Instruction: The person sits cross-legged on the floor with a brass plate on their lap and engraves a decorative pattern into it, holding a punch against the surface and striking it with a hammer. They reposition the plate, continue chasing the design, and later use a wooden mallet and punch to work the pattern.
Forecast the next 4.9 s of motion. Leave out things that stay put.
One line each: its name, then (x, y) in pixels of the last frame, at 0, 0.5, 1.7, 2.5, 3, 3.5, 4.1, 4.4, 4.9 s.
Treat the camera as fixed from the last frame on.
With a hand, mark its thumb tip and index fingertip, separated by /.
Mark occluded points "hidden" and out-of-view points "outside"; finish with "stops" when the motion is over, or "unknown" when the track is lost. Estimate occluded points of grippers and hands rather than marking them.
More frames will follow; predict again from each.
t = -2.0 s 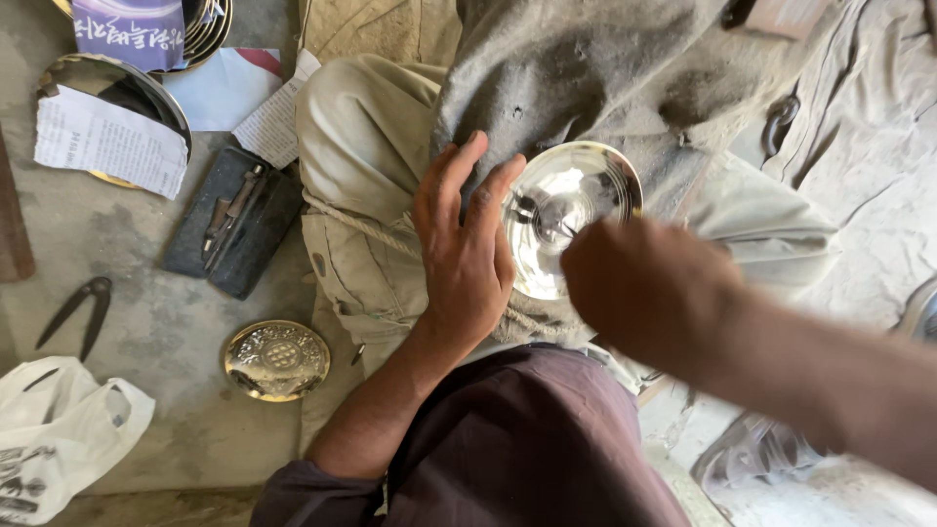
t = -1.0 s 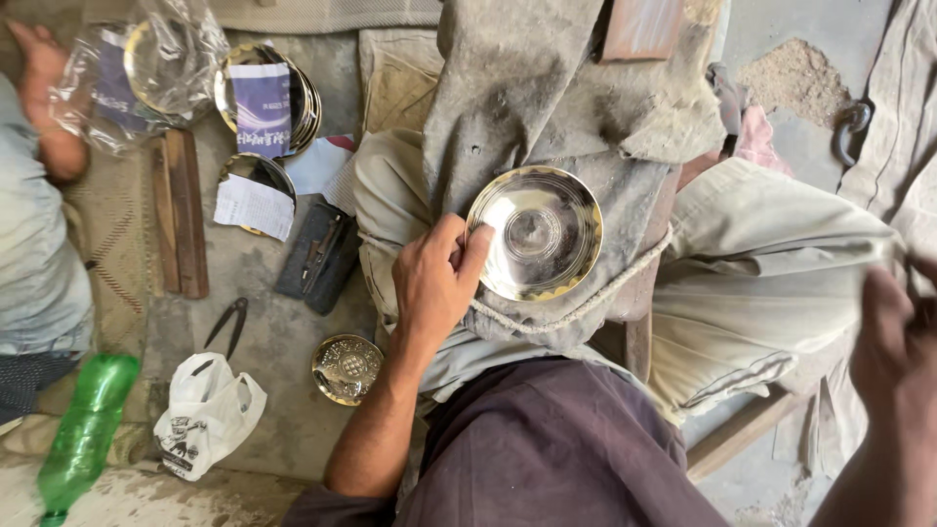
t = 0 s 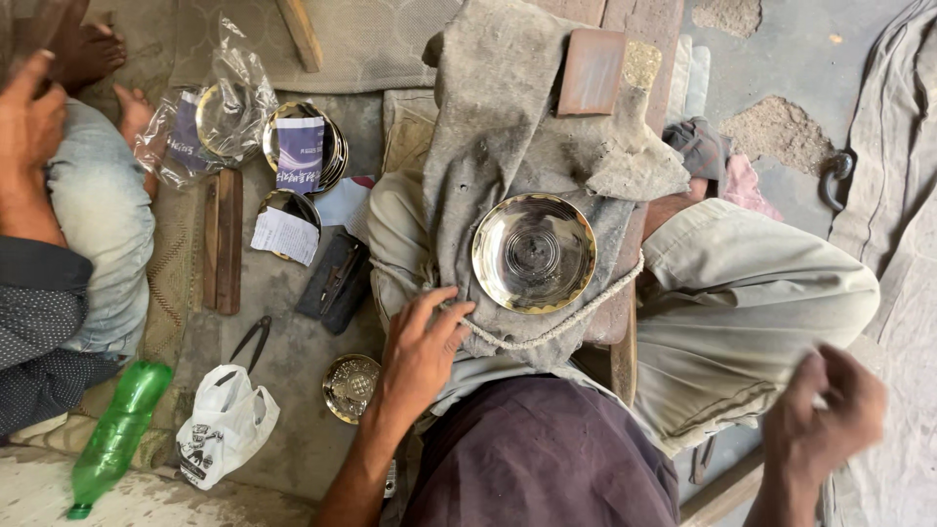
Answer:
shiny brass plate with concentric rings: (534, 253) (533, 256) (534, 273) stops
flat wooden mallet: (624, 363) (624, 363) (624, 363) (624, 363) hidden hidden (770, 374) (686, 265) (715, 312)
small metal punch: hidden hidden hidden hidden hidden hidden (446, 288) (474, 282) (464, 314)
knotted white rope: (542, 338) (520, 343) (517, 356) (541, 341) (563, 283) (563, 283) (601, 257) (588, 264) (583, 303)
coarse grey cloth: (520, 154) (520, 154) (533, 201) (501, 187) stops
rectangular reddish-brown sharpening stone: (591, 72) (591, 72) (589, 155) (579, 165) stops
left hand: (467, 326)/(465, 302) (475, 344)/(468, 322) (582, 73)/(559, 86) (475, 347)/(462, 324) (405, 350)/(400, 331) (406, 339)/(396, 325) (455, 294)/(454, 269) (479, 301)/(469, 277) (483, 328)/(473, 305)
right hand: (803, 360)/(807, 349) (582, 253)/(596, 256) (579, 258)/(589, 258) (614, 330)/(618, 314) (689, 267)/(698, 252) (640, 270)/(633, 251) (707, 389)/(740, 363) (618, 295)/(651, 254) (641, 330)/(659, 314)

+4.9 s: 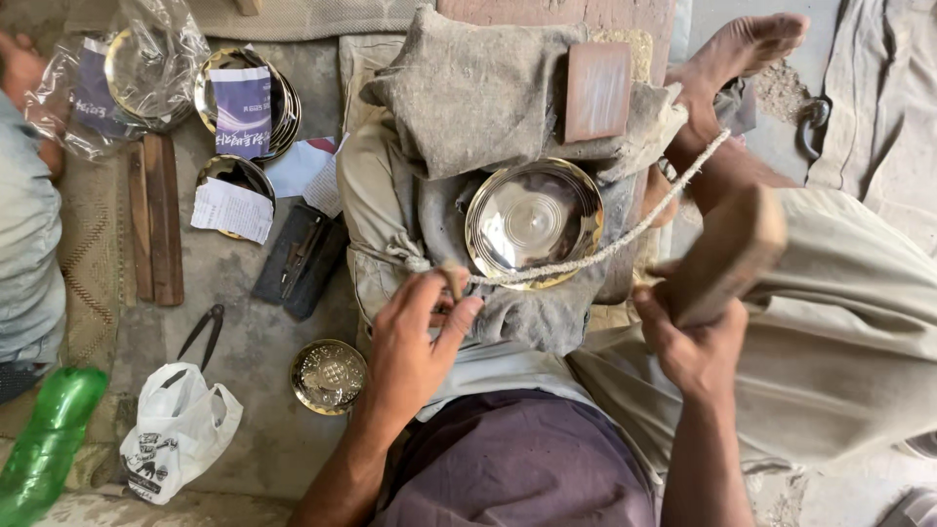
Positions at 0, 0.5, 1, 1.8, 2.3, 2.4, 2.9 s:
flat wooden mallet: (720, 263) (626, 255) (628, 235) (718, 252) (808, 255) (770, 223) (616, 198)
small metal punch: (455, 283) (457, 269) (473, 266) (454, 283) (502, 228) (505, 228) (504, 237)
knotted white rope: (586, 262) (558, 264) (534, 281) (571, 259) stops
left hand: (477, 296)/(464, 272) (471, 285)/(454, 266) (478, 285)/(469, 258) (486, 295)/(464, 273) (534, 242)/(510, 227) (537, 238)/(513, 227) (535, 248)/(513, 246)
right hand: (641, 289)/(657, 271) (591, 311)/(609, 257) (591, 287)/(613, 264) (649, 298)/(668, 277) (714, 315)/(766, 262) (709, 311)/(760, 254) (685, 279)/(707, 184)

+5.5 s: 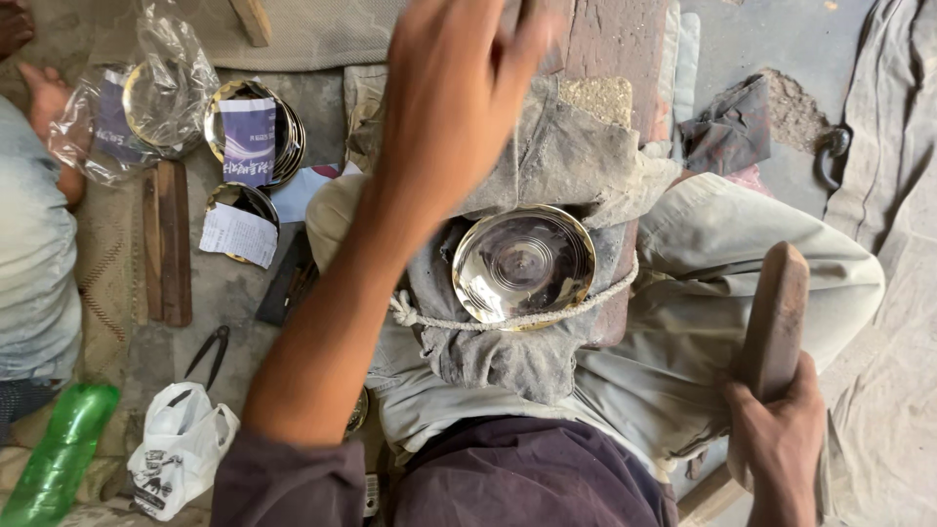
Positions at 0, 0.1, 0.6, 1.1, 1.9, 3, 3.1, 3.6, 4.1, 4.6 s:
flat wooden mallet: (770, 344) (776, 349) (765, 273) (700, 316) (736, 236) (553, 254) (533, 224) (646, 253) (740, 351) (634, 253)
small metal punch: hidden (530, 150) (555, 259) (592, 285) (542, 254) (499, 295) (495, 281) (549, 268) (547, 289) (545, 309)
knotted white rope: (524, 321) (524, 321) (524, 321) (524, 321) (524, 321) (524, 321) (524, 321) (524, 321) (611, 279) (537, 317)
right hand: (734, 383)/(770, 358) (736, 382)/(771, 357) (736, 332)/(785, 291) (733, 357)/(765, 306) (754, 304)/(773, 263) (646, 274)/(596, 192) (659, 263)/(607, 187) (739, 284)/(734, 211) (714, 397)/(745, 359) (616, 320)/(648, 278)

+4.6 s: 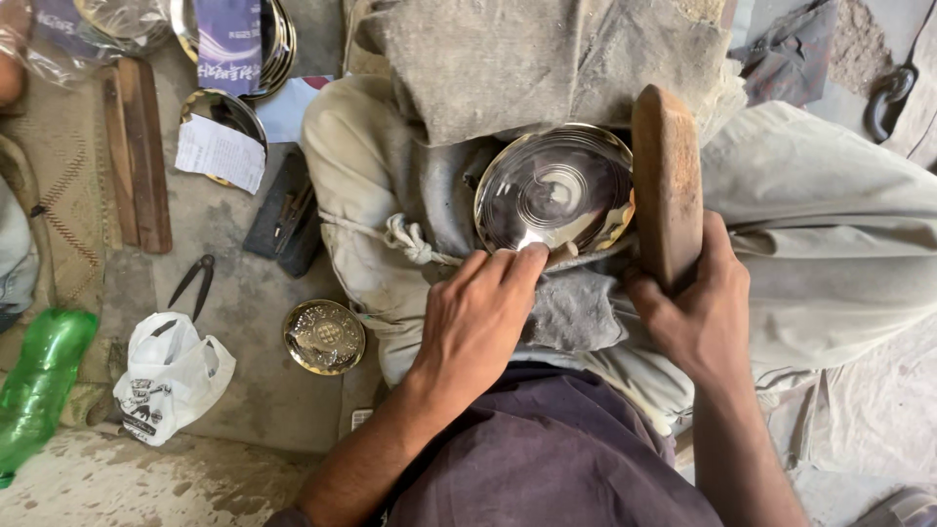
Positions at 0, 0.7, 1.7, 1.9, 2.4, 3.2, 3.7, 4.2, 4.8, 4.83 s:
shiny brass plate with concentric rings: (556, 192) (556, 192) (556, 192) (556, 192) (556, 192) (559, 209) (586, 119) (594, 93) stops
flat wooden mallet: (666, 198) (737, 196) (779, 271) (745, 283) (643, 338) stops
small metal punch: (559, 253) (483, 162) (499, 199) (478, 211) (472, 258) (510, 177) outside (500, 311) (551, 216) (553, 211)
knotted white rope: (564, 262) (564, 160) (571, 25) stops
coarse grey cloth: (542, 81) (542, 81) (542, 81) (542, 81) (542, 81) (557, 74) (625, 21) (548, 17) outside outside
grey stone block: hidden hidden hidden hidden (869, 342) (869, 342) (869, 342) (842, 325) (933, 375) (924, 372)
left hand: (524, 276)/(532, 249) (468, 192)/(466, 164) (531, 223)/(516, 197) (496, 235)/(481, 215) (481, 261)/(482, 232) (537, 147)/(528, 68) outside (484, 277)/(514, 246) (541, 182)/(564, 163) (548, 175)/(568, 156)
right hand: (636, 269)/(676, 227) (665, 250)/(705, 222) (733, 302)/(781, 279) (711, 311)/(760, 269) (729, 468)/(818, 414) (622, 167)/(638, 175) (673, 96)/(673, 105) (786, 291)/(919, 317) (836, 354)/outside (816, 366)/outside

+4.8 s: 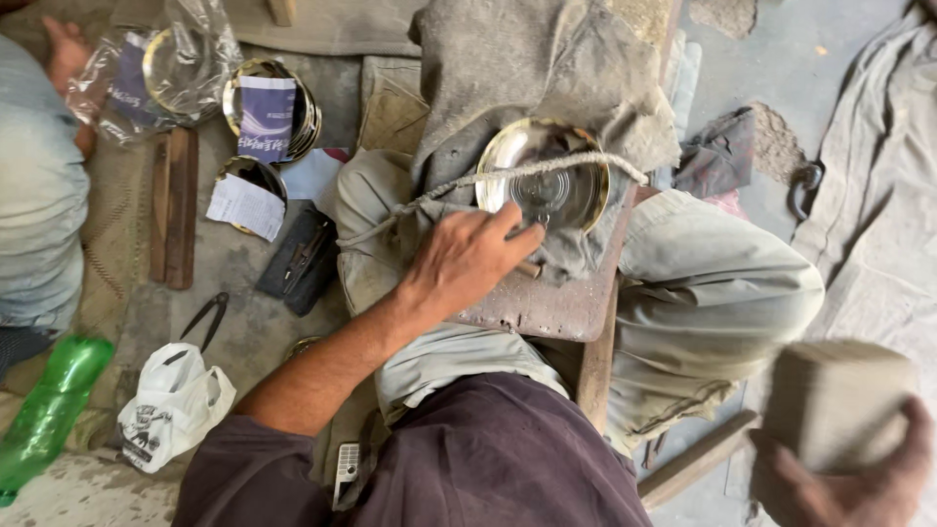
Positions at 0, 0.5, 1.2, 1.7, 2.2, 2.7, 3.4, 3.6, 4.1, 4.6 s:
shiny brass plate with concentric rings: (542, 180) (542, 180) (559, 185) (558, 203) (536, 211) (546, 208) (536, 204) (522, 221) stops
flat wooden mallet: (596, 369) (596, 369) (596, 369) (596, 369) (596, 369) (596, 369) (596, 369) (596, 369) (596, 369) (671, 342)
small metal punch: (527, 268) (596, 215) (490, 431) (481, 252) (605, 44) (473, 190) (454, 232) (451, 262) (417, 255) (522, 227)
coarse grey cloth: (534, 95) (546, 87) (544, 121) (544, 121) (566, 141) (519, 120) stops
grey stone block: (840, 417) (519, 296) hidden hidden hidden hidden hidden hidden hidden hidden
left hand: (523, 238)/(540, 224) (588, 174)/(579, 166) (504, 419)/(509, 392) (510, 206)/(502, 179) outside (515, 101)/(496, 96) (475, 237)/(448, 181) (470, 257)/(452, 218) (428, 271)/(414, 248) (543, 248)/(523, 234)
right hand: (757, 412)/(919, 391) (550, 339)/(531, 252) (596, 190)/(632, 183) (629, 182)/(634, 197) (607, 225)/(615, 220) (618, 215)/(636, 206) (594, 222)/(602, 218) (585, 235)/(589, 228) (663, 260)/(663, 258) (643, 353)/(674, 315)

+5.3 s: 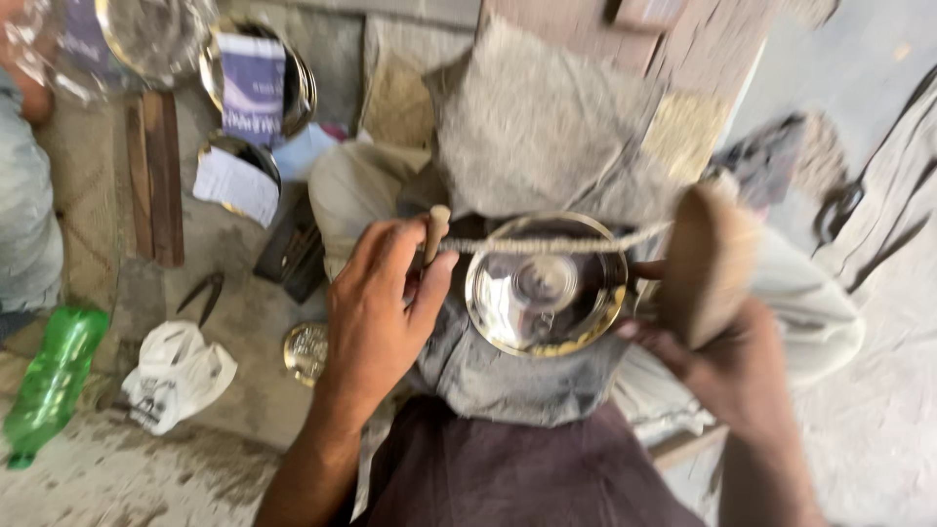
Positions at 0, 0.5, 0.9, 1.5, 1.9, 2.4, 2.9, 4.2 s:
shiny brass plate with concentric rings: (546, 284) (558, 288) (558, 297) (585, 305) (633, 377) (535, 289) (537, 270) (537, 294)
flat wooden mallet: (706, 271) (577, 320) (574, 322) (701, 277) (819, 420) (614, 317) (626, 330) (615, 317)
small metal punch: (435, 234) (700, 66) (626, 87) (411, 255) (363, 260) (494, 330) (493, 317) (458, 299)
knotted white rope: (534, 244) (534, 244) (534, 244) (513, 255) (505, 259) (542, 314) (531, 315) (524, 283)
coarse grey cloth: (549, 161) (568, 201) (530, 242) stops
left hand: (465, 253)/(444, 220) (694, 58)/(685, 26) (624, 106)/(608, 81) (408, 262)/(406, 236) (398, 287)/(373, 260) (504, 348)/(503, 322) (505, 310)/(485, 280) (479, 287)/(465, 250)
right hand: (642, 329)/(653, 292) (599, 362)/(608, 294) (598, 364)/(620, 301) (651, 302)/(672, 282) (750, 347)/(738, 334) (607, 237)/(662, 209) (592, 306)/(639, 246) (583, 300)/(648, 254)

